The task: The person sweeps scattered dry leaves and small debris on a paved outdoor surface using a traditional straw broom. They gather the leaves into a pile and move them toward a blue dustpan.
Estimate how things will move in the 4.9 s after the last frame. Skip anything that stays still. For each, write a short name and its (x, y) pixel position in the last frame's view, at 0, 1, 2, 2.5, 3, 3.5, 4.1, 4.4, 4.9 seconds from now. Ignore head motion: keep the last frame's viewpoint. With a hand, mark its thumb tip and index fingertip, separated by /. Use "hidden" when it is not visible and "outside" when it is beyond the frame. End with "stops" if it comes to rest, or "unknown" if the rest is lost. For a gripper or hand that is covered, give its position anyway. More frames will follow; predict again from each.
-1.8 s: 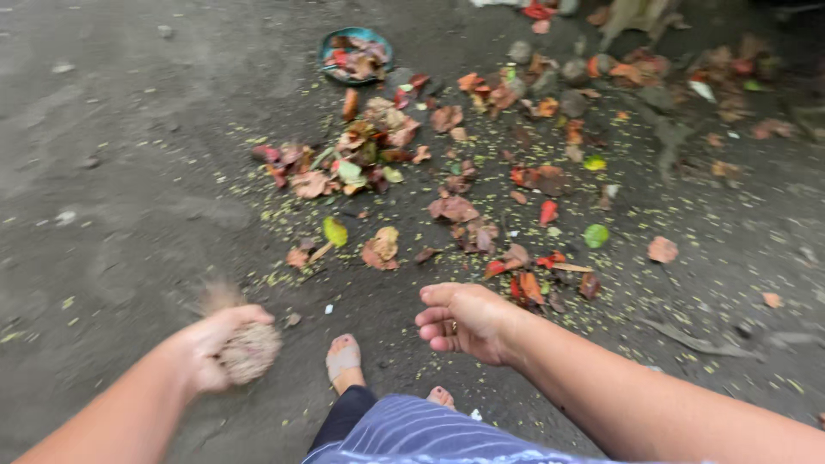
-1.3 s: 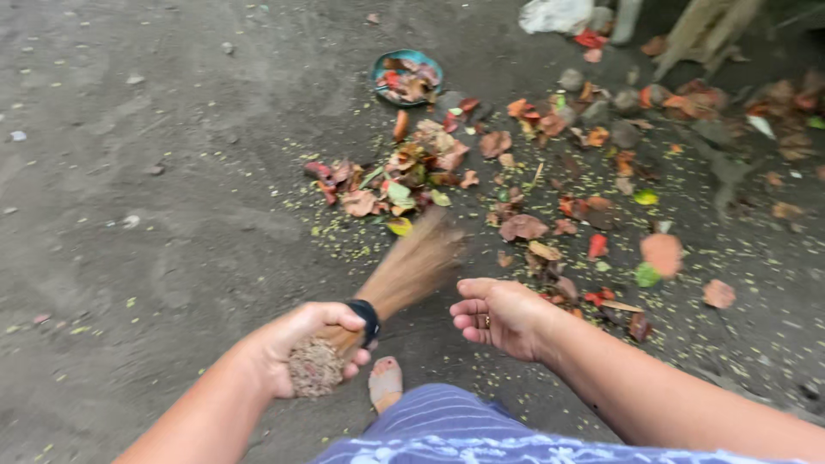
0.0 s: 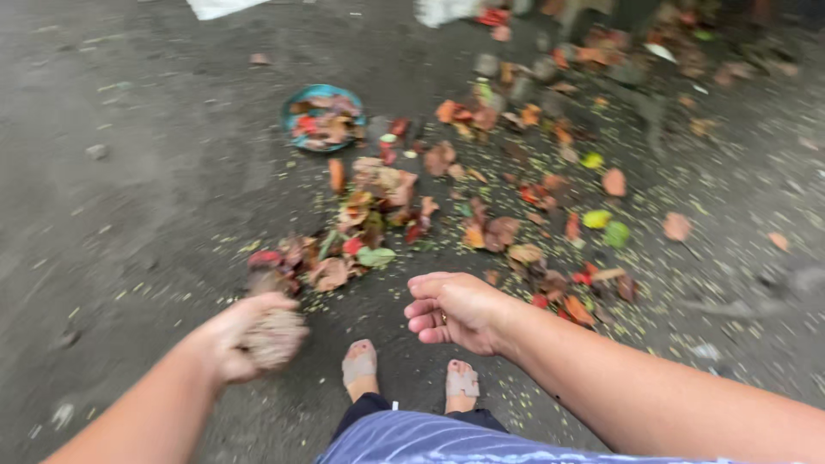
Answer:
short straw broom with black band: (271, 322) (361, 225) (499, 231) (269, 127) (415, 34) (501, 45) outside outside outside
pile of dry leaves: (425, 219) (488, 187) (559, 162) (519, 98) (515, 41) (562, 57) (519, 22) outside (476, 28)
left hand: (293, 301)/(292, 316) (383, 216)/(379, 229) (484, 239)/(489, 251) (287, 116)/(288, 126) (385, 38)/(389, 55) (499, 47)/(496, 53) outside outside outside
right hand: (420, 290)/(413, 289) (440, 281)/(431, 281) (544, 247)/(533, 251) (448, 154)/(436, 156) (452, 120)/(442, 124) (510, 104)/(499, 107) (430, 55)/(423, 61) (382, 28)/(379, 36) (372, 41)/(370, 45)

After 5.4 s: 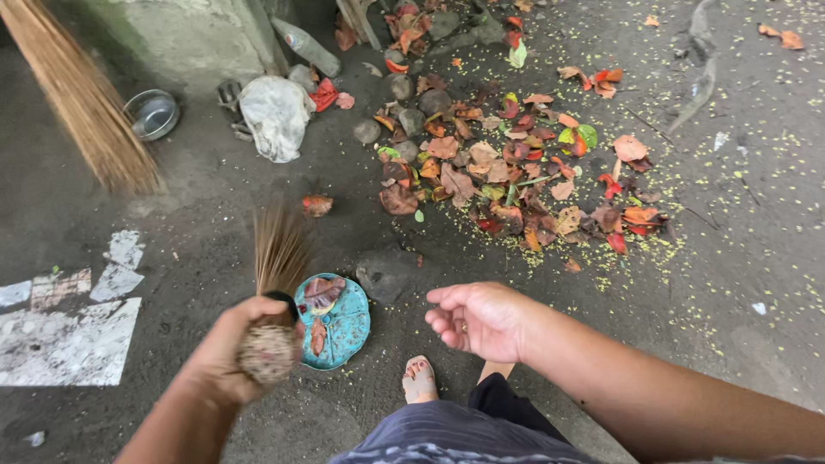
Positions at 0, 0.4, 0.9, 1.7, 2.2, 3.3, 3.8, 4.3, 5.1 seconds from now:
short straw broom with black band: (275, 294) (311, 310) (296, 348) (316, 320) (319, 290) (384, 193) (375, 187) (500, 30) outside
pile of dry leaves: (509, 174) (509, 174) (509, 174) (509, 174) (509, 174) (510, 164) (490, 112) (542, 22) outside
left hand: (283, 303)/(289, 307) (321, 341)/(323, 337) (300, 330)/(311, 339) (303, 357)/(318, 356) (330, 267)/(328, 267) (380, 217)/(388, 220) (372, 164)/(354, 173) (412, 41)/(404, 53) outside
right hand: (445, 303)/(429, 299) (430, 307)/(414, 303) (437, 325)/(422, 319) (436, 311)/(420, 306) (468, 315)/(451, 309) (446, 247)/(435, 269) (383, 169)/(377, 181) (493, 16)/(489, 32) outside

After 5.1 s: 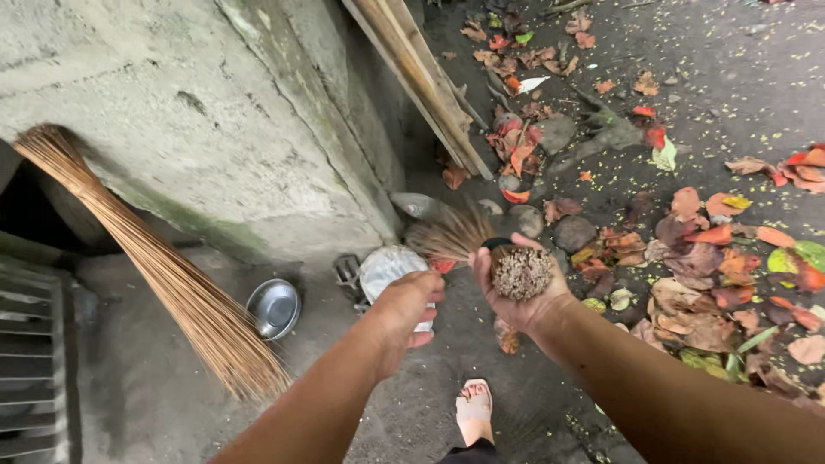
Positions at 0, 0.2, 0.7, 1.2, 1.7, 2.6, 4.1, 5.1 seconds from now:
short straw broom with black band: (483, 251) (470, 258) (466, 255) (468, 280) (506, 285) (642, 339) (572, 143) (413, 136)
pile of dry leaves: (709, 284) (709, 284) (709, 284) (709, 284) (709, 284) (712, 303) (691, 221) (691, 221)
left hand: (436, 278)/(442, 281) (403, 262)/(415, 267) (402, 257)/(413, 262) (407, 257)/(415, 261) (458, 251)/(464, 254) (495, 258)/(499, 266) (529, 127)/(531, 148) (432, 138)/(438, 141)
right hand: (514, 230)/(484, 242) (480, 242)/(447, 249) (480, 235)/(456, 246) (493, 280)/(479, 291) (546, 294)/(511, 298) (649, 343)/(632, 348) (561, 135)/(562, 162) (403, 132)/(401, 150)

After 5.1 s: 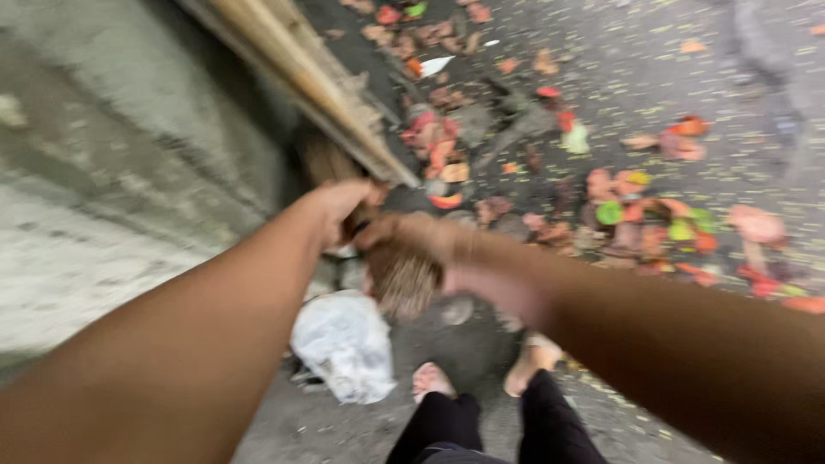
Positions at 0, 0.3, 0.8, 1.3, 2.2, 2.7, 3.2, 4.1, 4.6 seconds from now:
short straw broom with black band: (374, 238) (406, 227) (518, 242) (586, 180) (697, 120) (689, 94) (634, 108) (667, 130) (691, 150)
pile of dry leaves: (657, 238) (657, 238) (657, 238) (657, 238) (721, 242) (727, 207) (725, 185) (716, 205) (742, 196)
left hand: (382, 203)/(391, 204) (397, 207)/(406, 222) (462, 230)/(461, 237) (540, 193)/(531, 202) (663, 124)/(646, 147) (669, 65)/(646, 92) (624, 37)/(609, 62) (640, 47)/(617, 77) (657, 58)/(647, 85)
right hand: (361, 241)/(359, 258) (397, 207)/(395, 228) (537, 233)/(521, 253) (614, 157)/(597, 172) (710, 128)/(683, 145) (686, 107)/(674, 111) (642, 122)/(628, 130) (702, 117)/(686, 110) (675, 153)/(657, 158)

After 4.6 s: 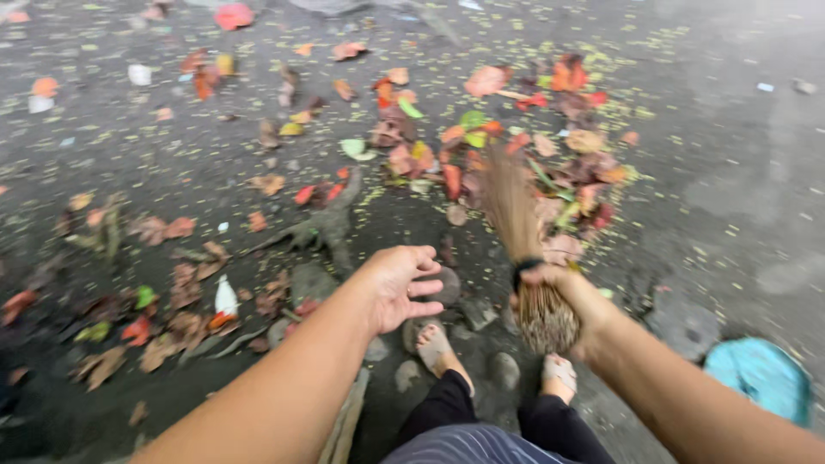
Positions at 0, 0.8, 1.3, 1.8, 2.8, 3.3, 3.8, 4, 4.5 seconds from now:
short straw broom with black band: (526, 258) (387, 169) (526, 257) (340, 205) (478, 138) (567, 21) (609, 35) (593, 56) (701, 135)
pile of dry leaves: (516, 155) (490, 146) (469, 134) (447, 135) (408, 93) (408, 93) (408, 93) (408, 93) (466, 74)
left hand: (431, 260)/(435, 252) (375, 264)/(383, 262) (378, 252)/(386, 245) (339, 270)/(349, 260) (469, 117)/(450, 143) (577, 42)/(576, 49) (607, 32)/(616, 38) (581, 44)/(586, 50) (595, 41)/(596, 56)
right hand: (529, 278)/(521, 284) (419, 176)/(412, 188) (505, 244)/(505, 247) (356, 228)/(356, 231) (523, 232)/(527, 170) (618, 20)/(599, 34) (651, 47)/(646, 72) (631, 55)/(602, 102) (709, 130)/(686, 148)

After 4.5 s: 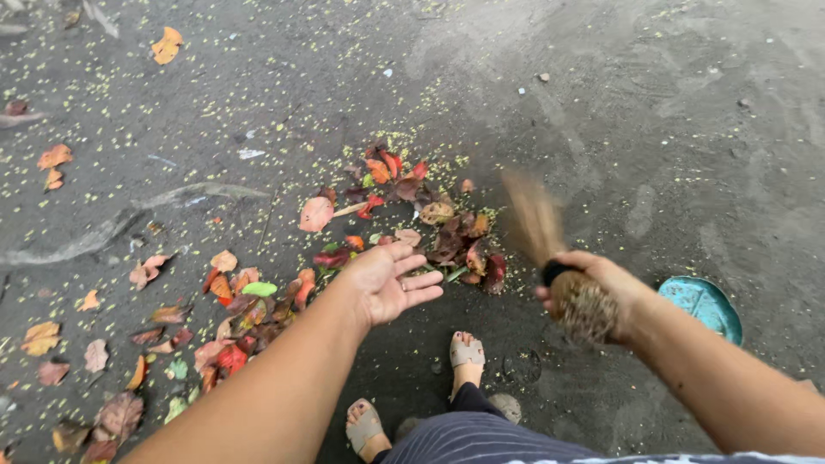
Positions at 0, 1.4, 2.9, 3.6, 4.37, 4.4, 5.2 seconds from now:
short straw broom with black band: (557, 264) (400, 327) (384, 205) (361, 158) (297, 142) (284, 154) (181, 287)
pile of dry leaves: (297, 284) outside (113, 324) (103, 302) (20, 305) (24, 303) outside
left hand: (407, 246)/(416, 244) (234, 371)/(262, 365) (347, 186)/(367, 198) (319, 162)/(334, 177) (224, 174)/(249, 190) (222, 175)/(247, 191) (80, 375)/(125, 365)
right hand: (563, 262)/(553, 277) (399, 332)/(406, 344) (403, 197)/(400, 220) (368, 145)/(380, 171) (296, 138)/(311, 155) (283, 147)/(298, 164) (147, 284)/(161, 292)

